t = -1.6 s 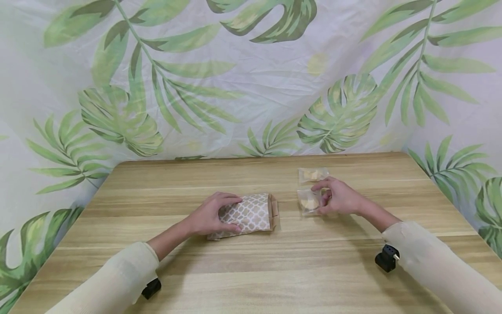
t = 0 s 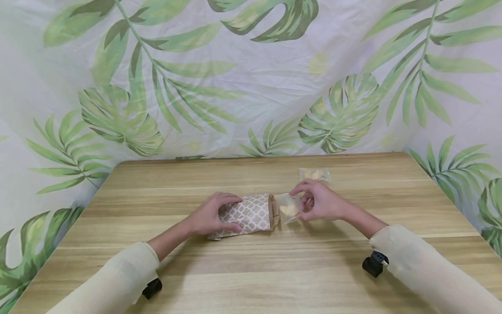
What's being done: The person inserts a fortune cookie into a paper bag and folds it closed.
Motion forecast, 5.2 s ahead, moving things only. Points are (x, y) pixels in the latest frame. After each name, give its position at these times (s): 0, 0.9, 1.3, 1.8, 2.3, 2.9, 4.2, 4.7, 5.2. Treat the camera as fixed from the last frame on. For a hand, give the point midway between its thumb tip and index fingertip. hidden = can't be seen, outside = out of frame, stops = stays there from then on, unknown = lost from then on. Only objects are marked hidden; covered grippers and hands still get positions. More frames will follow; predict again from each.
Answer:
wrapped fortune cookie: (289, 209) (280, 208) (279, 208) (277, 211) (274, 212) (272, 211) (271, 211) hidden hidden
right hand: (285, 206) (276, 205) (276, 204) (272, 209) (267, 211) (262, 209) stops

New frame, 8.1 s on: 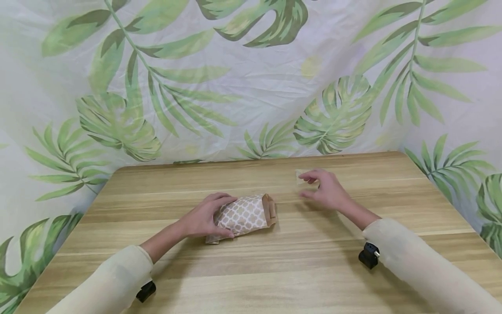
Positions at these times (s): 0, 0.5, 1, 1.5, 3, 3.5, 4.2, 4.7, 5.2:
wrapped fortune cookie: (308, 175) (310, 176) (311, 177) (308, 177) (310, 182) (310, 182) (312, 185) (312, 189) (306, 192)
right hand: (290, 185) (301, 172) (306, 174) (302, 181) (302, 181) (301, 182) (304, 184) (305, 187) (299, 188)

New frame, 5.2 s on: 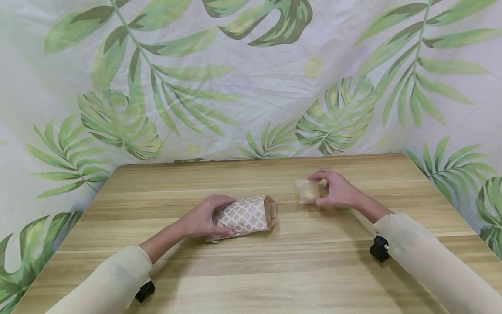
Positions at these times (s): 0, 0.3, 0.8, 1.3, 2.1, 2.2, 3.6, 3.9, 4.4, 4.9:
wrapped fortune cookie: (308, 193) (305, 194) (300, 200) (293, 207) (284, 209) (283, 210) (274, 212) stops
right hand: (301, 189) (298, 191) (292, 197) (286, 203) (277, 205) (276, 206) (268, 211) stops

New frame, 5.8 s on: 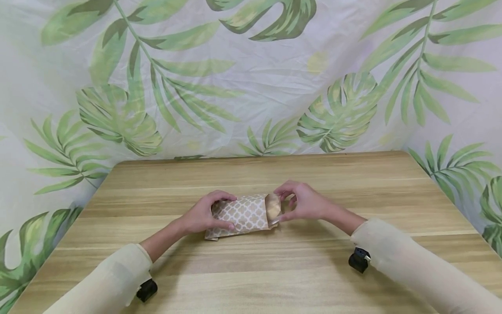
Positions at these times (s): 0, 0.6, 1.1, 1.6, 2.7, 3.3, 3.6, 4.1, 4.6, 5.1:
patterned paper bag: (242, 215) (241, 217) (241, 216) (240, 216) (239, 217) (238, 216) (238, 216) (240, 216) (243, 219) (247, 227)
left hand: (227, 212) (227, 213) (225, 212) (211, 218) (222, 214) (222, 212) (222, 212) (224, 211) (227, 204) (232, 207)
right hand: (267, 206) (258, 210) (262, 209) (262, 210) (258, 212) (251, 215) (250, 218) (258, 211) (271, 205) (271, 202)

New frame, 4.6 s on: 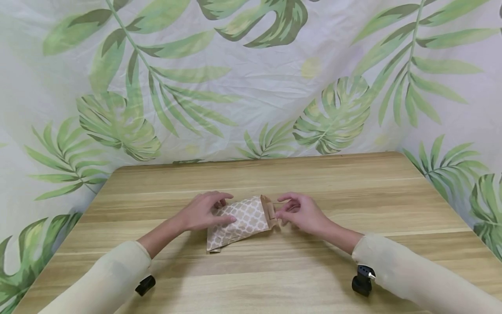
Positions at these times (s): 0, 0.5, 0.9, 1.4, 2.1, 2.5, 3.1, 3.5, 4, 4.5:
patterned paper bag: (241, 221) (245, 229) (251, 227) (260, 219) (261, 218) (262, 215) (264, 203) stops
left hand: (225, 206) (230, 209) (236, 204) (241, 197) (242, 195) (242, 194) (245, 191) (248, 194) (248, 201) (248, 205)
right hand: (268, 207) (268, 203) (267, 199) (267, 194) (265, 193) (265, 191) (267, 189) (268, 190) (267, 198) (266, 201)

